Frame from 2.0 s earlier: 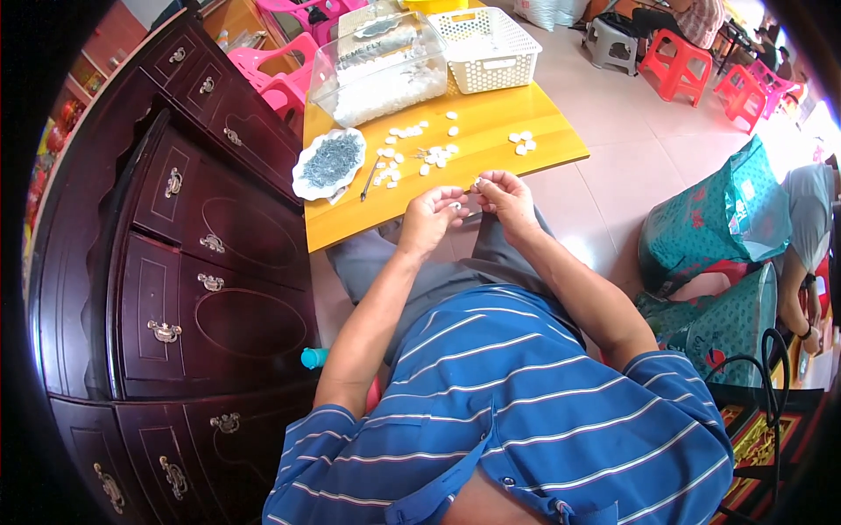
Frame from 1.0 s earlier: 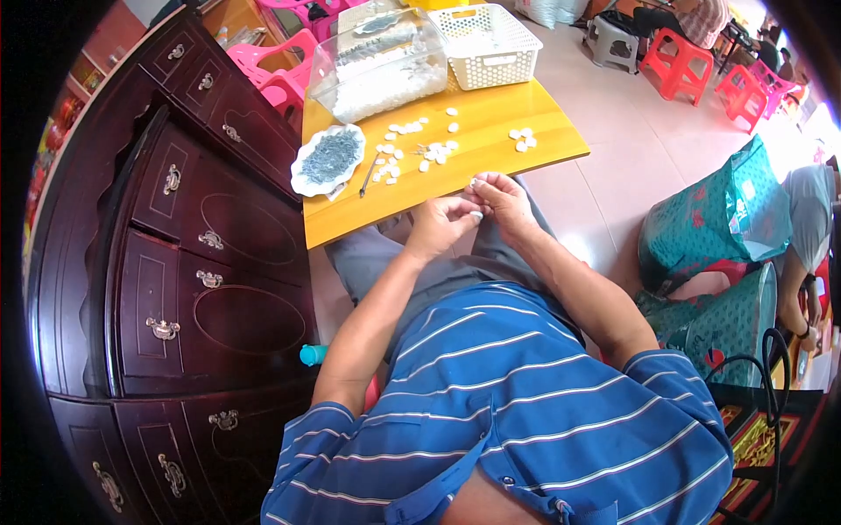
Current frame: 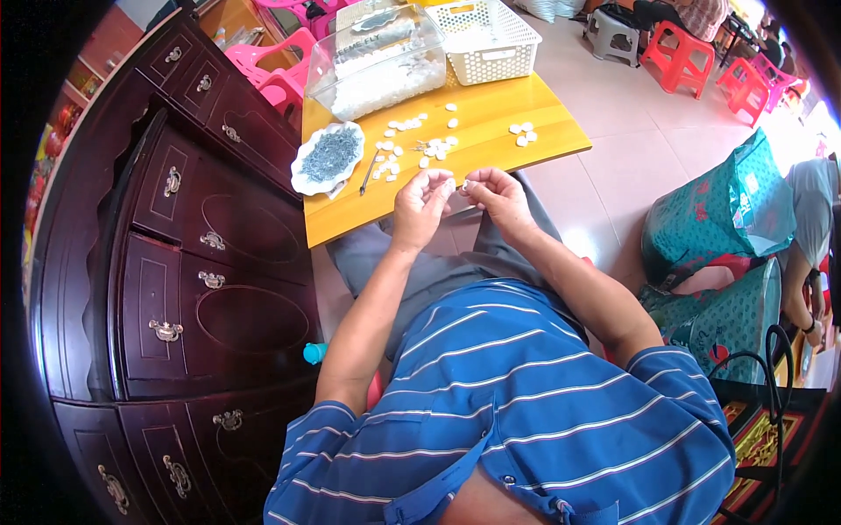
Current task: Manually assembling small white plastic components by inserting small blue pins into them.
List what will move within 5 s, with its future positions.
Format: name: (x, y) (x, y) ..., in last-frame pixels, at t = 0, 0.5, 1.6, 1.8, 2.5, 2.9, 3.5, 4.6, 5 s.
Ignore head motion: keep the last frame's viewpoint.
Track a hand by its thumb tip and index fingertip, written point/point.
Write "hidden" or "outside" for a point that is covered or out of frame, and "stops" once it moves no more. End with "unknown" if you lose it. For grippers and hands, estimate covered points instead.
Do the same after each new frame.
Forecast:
left hand: (449, 184)/(449, 177) (449, 182)/(449, 174) (450, 186)/(451, 179) (453, 187)/(453, 179) (457, 193)/(457, 185) (462, 204)/(460, 185) (462, 202)/(461, 186) (461, 202)/(460, 189) (443, 191)/(438, 178)
right hand: (470, 185)/(468, 180) (468, 188)/(465, 183) (468, 194)/(464, 189) (466, 195)/(463, 191) (465, 198)/(461, 193) (466, 194)/(461, 195) (467, 192)/(460, 194) (462, 192)/(457, 201) (470, 188)/(467, 196)

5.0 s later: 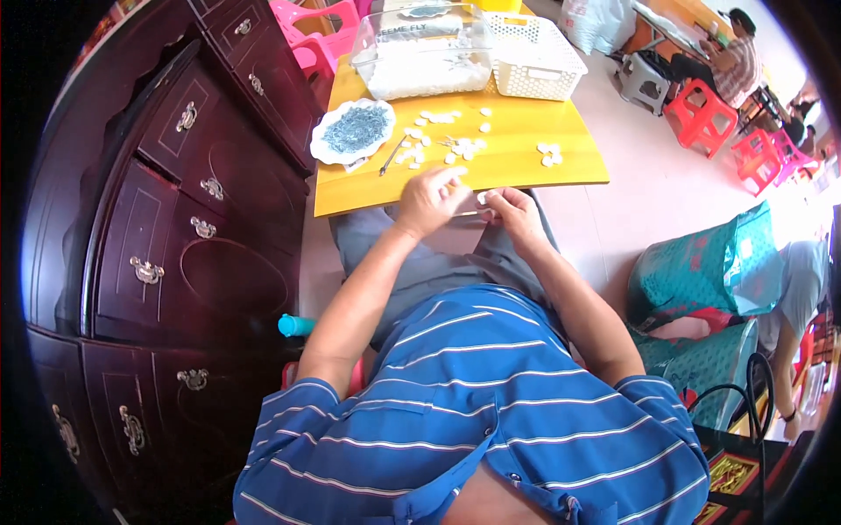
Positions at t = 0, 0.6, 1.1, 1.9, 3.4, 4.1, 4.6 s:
white oval plastic shell: (482, 198) (518, 162) hidden hidden (524, 158) stops
left hand: (466, 190)/(463, 177) (423, 172)/(421, 166) (426, 169)/(421, 170) (429, 168)/(426, 168) (473, 188)/(474, 185) (471, 183)/(470, 182) (467, 185)/(465, 185)
right hand: (491, 193)/(486, 200) (522, 158)/(530, 161) (485, 138)/(487, 139) (451, 139)/(458, 137) (483, 185)/(487, 186) stops

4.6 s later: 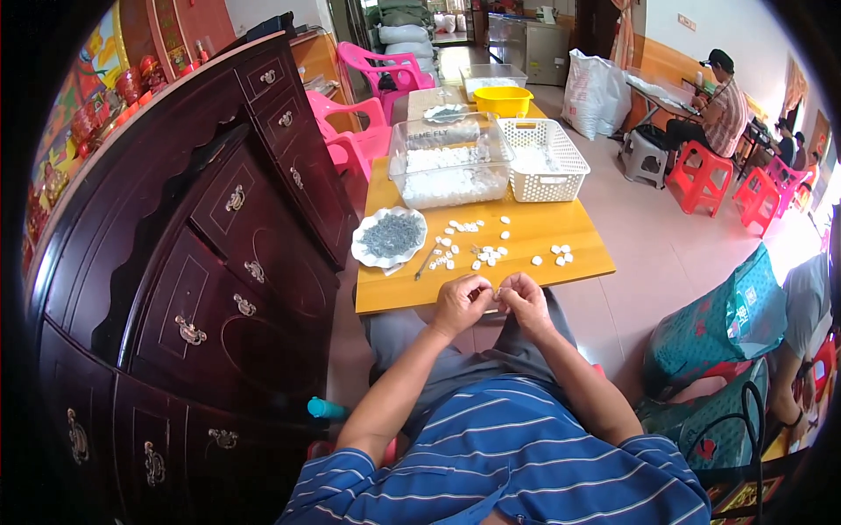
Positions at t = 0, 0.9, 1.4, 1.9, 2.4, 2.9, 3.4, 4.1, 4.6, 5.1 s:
small white plastic insert: hidden hidden hidden hidden hidden hidden (469, 257) (485, 275) (493, 279) (496, 283)
left hand: (489, 288)/(487, 288) (491, 295)/(490, 295) (494, 292)/(493, 291) (489, 286)/(491, 288) (490, 287)/(491, 287) (487, 289)/(489, 284) (476, 267)/(470, 260) (484, 274)/(483, 281) (492, 280)/(491, 288) (494, 284)/(494, 290)

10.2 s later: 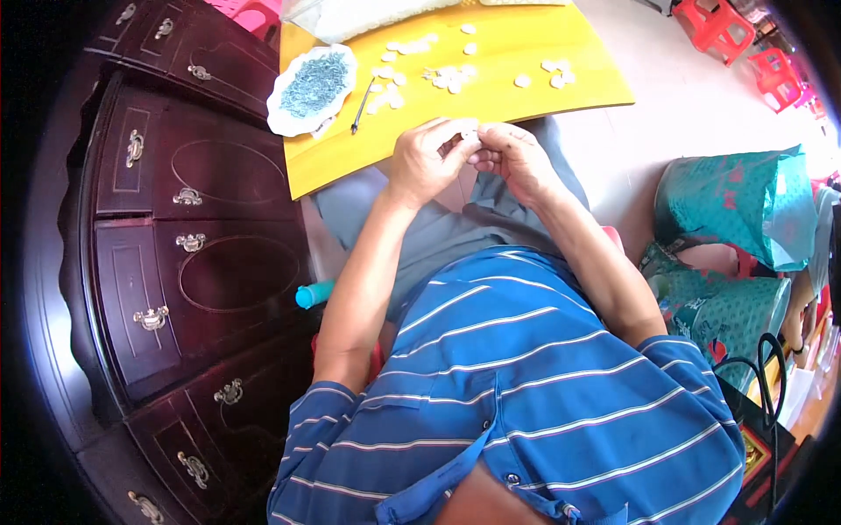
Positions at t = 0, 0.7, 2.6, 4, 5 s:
white oval plastic shell: (469, 135) (483, 129) (495, 129) (525, 88) (525, 88)
left hand: (474, 140)/(472, 128) (483, 141)/(484, 127) (428, 113)/(428, 93) (428, 112)/(429, 98) (425, 112)/(424, 100)
right hand: (483, 131)/(470, 134) (495, 133)/(483, 138) (508, 130)/(495, 146) (546, 88)/(549, 92) (496, 110)/(499, 108)

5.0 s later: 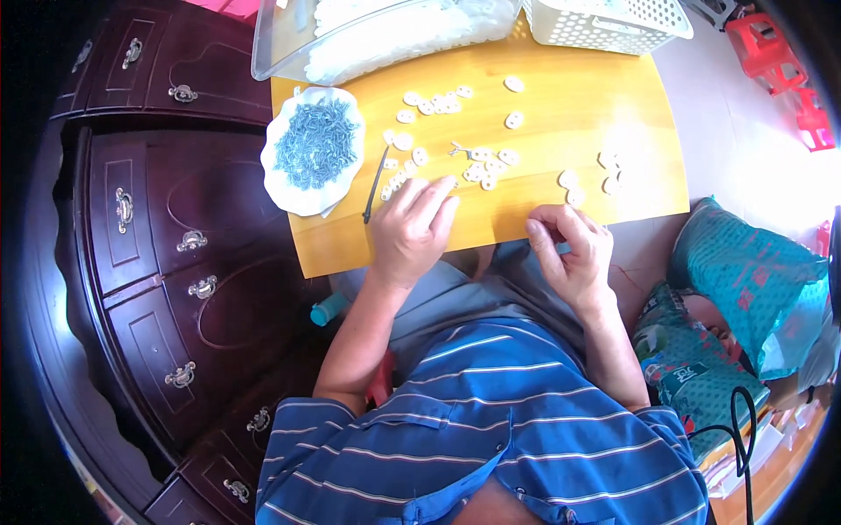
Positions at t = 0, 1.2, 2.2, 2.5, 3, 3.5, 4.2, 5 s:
small white plastic insert: hidden hidden (385, 195) (385, 195) (385, 195) (385, 195) (386, 195) (422, 209)
left hand: (451, 199)/(451, 186) (446, 188)/(449, 179) (476, 229)/(470, 226) (485, 249)/(481, 245) (476, 239)/(475, 232) (473, 230)/(466, 230) (399, 218)/(394, 217) (401, 233)/(397, 232)
right hand: (535, 222)/(539, 220) (534, 228)/(536, 225) (505, 241)/(495, 243) (499, 243)/(487, 253) (495, 231)/(484, 238) (489, 229)/(490, 229) (522, 169)/(525, 166) (446, 221)/(435, 206)

